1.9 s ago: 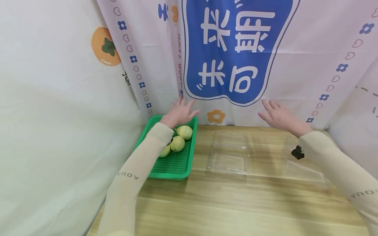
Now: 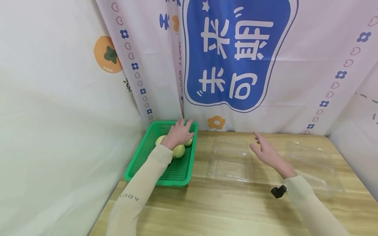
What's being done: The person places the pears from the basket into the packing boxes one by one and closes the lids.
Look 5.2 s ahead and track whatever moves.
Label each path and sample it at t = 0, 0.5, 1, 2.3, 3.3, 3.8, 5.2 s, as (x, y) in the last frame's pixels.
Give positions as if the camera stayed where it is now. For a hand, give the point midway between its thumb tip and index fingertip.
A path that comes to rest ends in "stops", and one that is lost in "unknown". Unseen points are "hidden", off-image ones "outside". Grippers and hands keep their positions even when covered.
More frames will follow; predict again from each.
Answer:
pale yellow pear: (178, 151) (178, 151) (178, 151) (178, 151) (180, 151) (179, 152) (180, 142)
right hand: (247, 137) (243, 144) (243, 149) (242, 155) stops

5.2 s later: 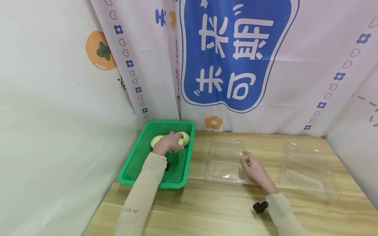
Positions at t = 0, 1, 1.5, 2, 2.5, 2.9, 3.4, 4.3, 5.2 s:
pale yellow pear: (177, 145) (189, 140) (196, 143) (203, 145) (208, 148) (211, 150) (216, 153) (223, 161) (227, 163)
left hand: (179, 142) (189, 138) (196, 141) (203, 143) (208, 145) (211, 147) (215, 150) (223, 158) (227, 161)

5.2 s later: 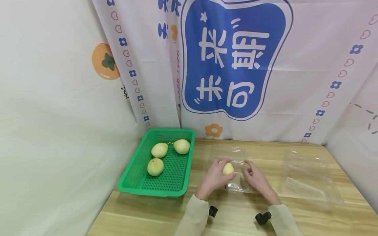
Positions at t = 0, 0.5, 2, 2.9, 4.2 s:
pale yellow pear: (227, 170) (232, 172) (235, 173) stops

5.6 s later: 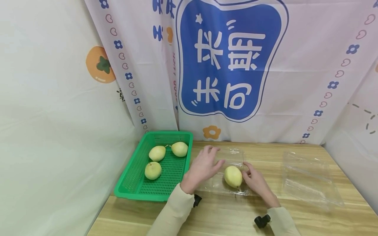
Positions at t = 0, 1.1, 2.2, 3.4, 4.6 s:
left hand: (216, 155) (203, 146) (183, 145) (170, 151) (161, 162)

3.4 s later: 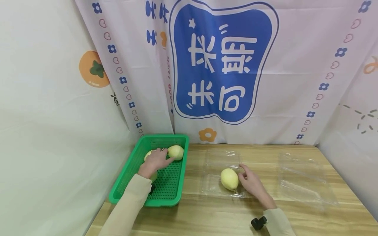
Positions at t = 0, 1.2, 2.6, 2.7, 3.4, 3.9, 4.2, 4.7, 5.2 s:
pale yellow pear: (152, 176) (152, 176) (149, 176) (149, 176) (154, 169) (159, 165) (161, 163) (169, 162) (177, 163)
left hand: (165, 155) (156, 166) (151, 172) (151, 172) (157, 165) (161, 159) (163, 159) (170, 157) (179, 158)

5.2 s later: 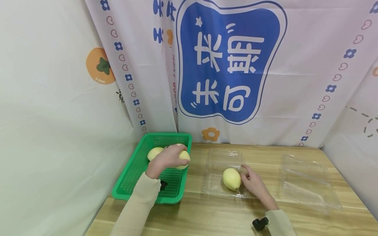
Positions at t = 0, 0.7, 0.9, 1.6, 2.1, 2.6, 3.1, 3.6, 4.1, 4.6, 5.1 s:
pale yellow pear: (182, 160) (194, 162) (196, 163) (203, 167) (210, 171) (212, 174) (214, 176) (215, 179) stops
left hand: (183, 156) (194, 159) (197, 160) (203, 164) (210, 168) (212, 172) (214, 173) (215, 176) (217, 178) (217, 181) (216, 172)

